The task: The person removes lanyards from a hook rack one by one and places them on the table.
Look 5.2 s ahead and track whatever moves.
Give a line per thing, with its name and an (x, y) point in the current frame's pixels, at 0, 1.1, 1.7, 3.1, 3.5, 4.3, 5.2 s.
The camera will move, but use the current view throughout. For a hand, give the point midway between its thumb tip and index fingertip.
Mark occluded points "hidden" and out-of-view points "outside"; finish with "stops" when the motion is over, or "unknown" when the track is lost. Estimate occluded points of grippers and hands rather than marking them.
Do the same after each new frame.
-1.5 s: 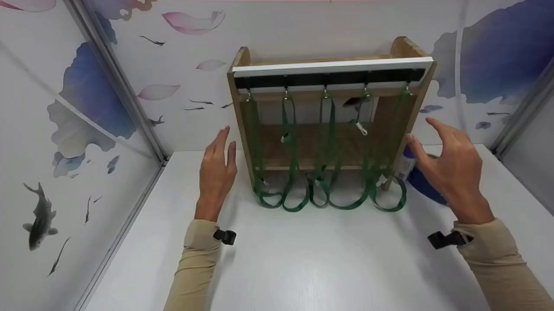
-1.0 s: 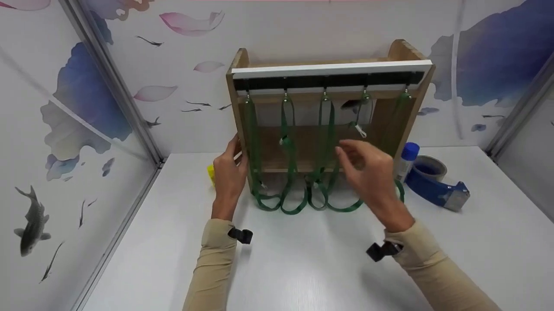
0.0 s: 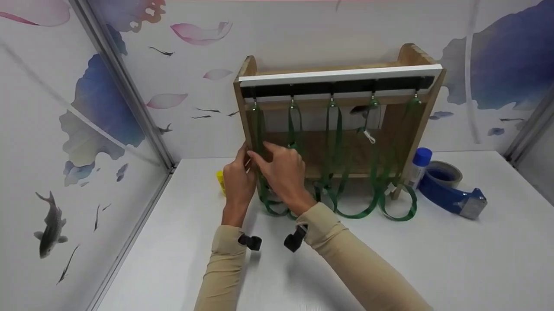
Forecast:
green lanyard: (259, 147) (274, 184) (286, 220) (266, 222) stops
green lanyard: (295, 138) (295, 138) (295, 138) (295, 138) (295, 138) (295, 138) (296, 167)
right hand: (261, 151) (280, 154) (286, 195) (263, 225) (276, 224) (298, 144) (293, 139)

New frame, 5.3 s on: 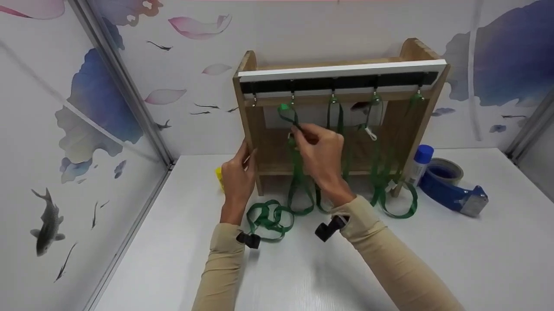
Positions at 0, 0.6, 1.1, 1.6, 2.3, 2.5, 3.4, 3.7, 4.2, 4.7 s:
green lanyard: (297, 162) (317, 207) (318, 227) (312, 227) (305, 226) (296, 233) (304, 228) (323, 223) (308, 239) (315, 236)
right hand: (297, 129) (320, 185) (316, 213) (321, 210) (312, 239) (310, 239) (319, 229) (333, 212) (316, 237) (314, 221)

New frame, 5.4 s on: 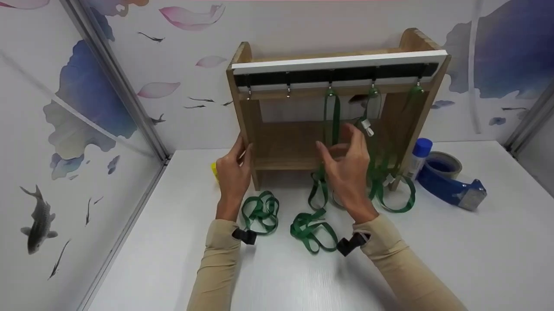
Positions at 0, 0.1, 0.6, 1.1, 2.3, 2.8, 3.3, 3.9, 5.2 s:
green lanyard: (329, 143) (329, 143) (322, 151) (322, 151) (369, 203) (385, 231) (376, 242) (375, 233) (379, 231)
right hand: (332, 137) (332, 137) (322, 143) (323, 140) (387, 172) (383, 203) (377, 256) (370, 227) (371, 121)

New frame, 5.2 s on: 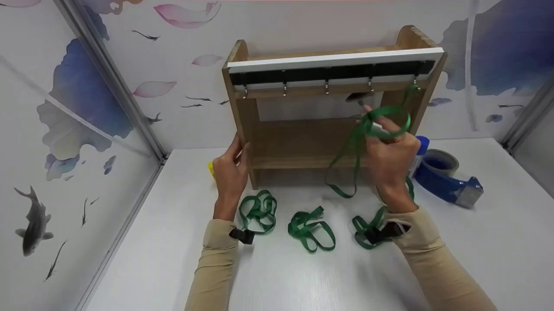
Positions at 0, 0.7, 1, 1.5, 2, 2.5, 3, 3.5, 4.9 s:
green lanyard: (364, 143) (398, 171) (439, 171) (450, 208) (436, 227) (430, 222) (448, 217) stops
green lanyard: (405, 108) (405, 108) (405, 108) (405, 108) (405, 108) (405, 108) (405, 108) (405, 108) (351, 163)
right hand: (368, 119) (413, 131) (462, 132) (462, 174) (421, 209) (427, 222) (446, 211) (431, 195) (356, 143)

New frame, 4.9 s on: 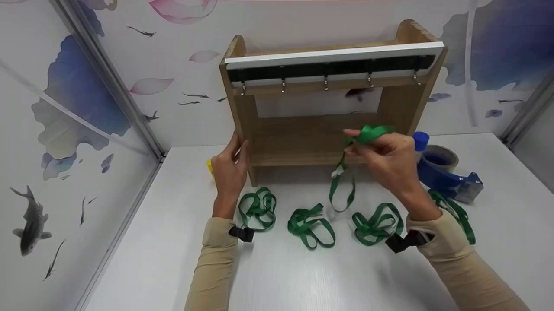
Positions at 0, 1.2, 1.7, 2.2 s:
green lanyard: (351, 160) (349, 192) (334, 190) (332, 189)
right hand: (355, 139) (359, 194) (350, 197) (351, 195)

